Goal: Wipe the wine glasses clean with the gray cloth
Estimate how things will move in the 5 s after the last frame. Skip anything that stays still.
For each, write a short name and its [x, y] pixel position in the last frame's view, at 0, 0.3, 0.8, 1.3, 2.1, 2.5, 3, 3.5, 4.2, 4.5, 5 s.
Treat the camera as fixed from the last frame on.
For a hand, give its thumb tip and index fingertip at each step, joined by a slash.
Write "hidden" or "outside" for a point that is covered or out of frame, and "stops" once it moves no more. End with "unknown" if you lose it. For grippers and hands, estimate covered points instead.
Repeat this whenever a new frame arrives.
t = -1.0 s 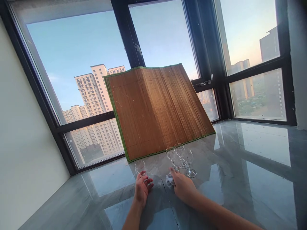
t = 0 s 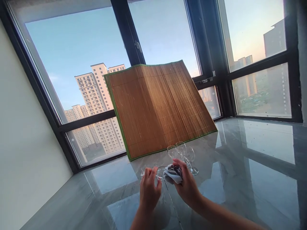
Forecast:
gray cloth: [173, 174] [176, 168] [175, 167] [172, 171] [167, 180] [164, 183] [164, 185] [168, 174] [165, 186] [167, 191] [168, 191]
clear wine glass: [157, 173] [161, 176] [159, 179] [155, 174] [157, 175] [157, 178] [154, 178] [153, 173] [149, 170] stops
left hand: [159, 179]/[157, 171] [158, 182]/[156, 164] [161, 179]/[157, 165] [154, 176]/[153, 170] [156, 176]/[157, 172] [155, 181]/[158, 174] [157, 182]/[157, 176] [154, 177]/[151, 174] [156, 176]/[154, 171] [155, 183]/[152, 172] [153, 178]/[154, 184]
right hand: [175, 176]/[174, 161] [179, 170]/[178, 157] [180, 171]/[176, 156] [170, 172]/[170, 160] [169, 176]/[165, 162] [165, 179]/[161, 165] [168, 187]/[160, 167] [167, 176]/[164, 161] [168, 194]/[159, 179] [171, 197]/[160, 185] [174, 196]/[163, 183]

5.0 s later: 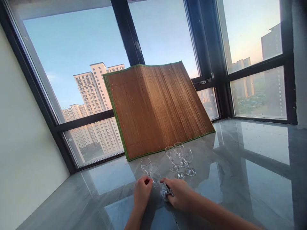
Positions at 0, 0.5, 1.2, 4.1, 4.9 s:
gray cloth: [165, 192] [168, 189] [169, 187] [167, 188] [169, 180]
clear wine glass: [148, 169] [158, 162] [144, 164] stops
clear wine glass: [177, 163] [177, 163] [177, 163] [152, 173] [146, 172]
clear wine glass: [171, 155] [171, 155] [171, 155] [171, 155] [165, 157]
left hand: [151, 179]/[152, 184] [157, 185]/[164, 180] [155, 182]/[160, 179] [151, 193]/[157, 179] [150, 188]/[151, 179]
right hand: [171, 196]/[161, 183] [174, 194]/[166, 183] [175, 191]/[171, 182] [177, 191]/[167, 183] [174, 184]/[166, 173]

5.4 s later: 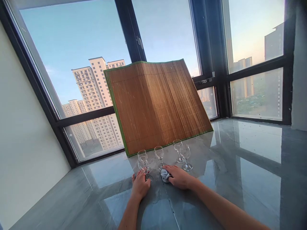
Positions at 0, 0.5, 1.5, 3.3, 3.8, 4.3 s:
gray cloth: [165, 175] [156, 178] [181, 177] [176, 167] [172, 177] [166, 191]
clear wine glass: [143, 166] [143, 166] [138, 166] stops
clear wine glass: [160, 155] [151, 157] [147, 156] stops
clear wine glass: [186, 155] [186, 155] [185, 154] [151, 166] stops
clear wine glass: [178, 148] [178, 148] [178, 148] [176, 147] [168, 158] [155, 174]
left hand: [147, 180]/[149, 173] [146, 179]/[148, 172] [141, 177]/[144, 172] [140, 176]/[141, 170] [139, 178]/[141, 171] [138, 179]/[140, 171]
right hand: [170, 179]/[162, 168] [160, 182]/[153, 175] [186, 176]/[180, 175] [181, 168]/[174, 162] unknown

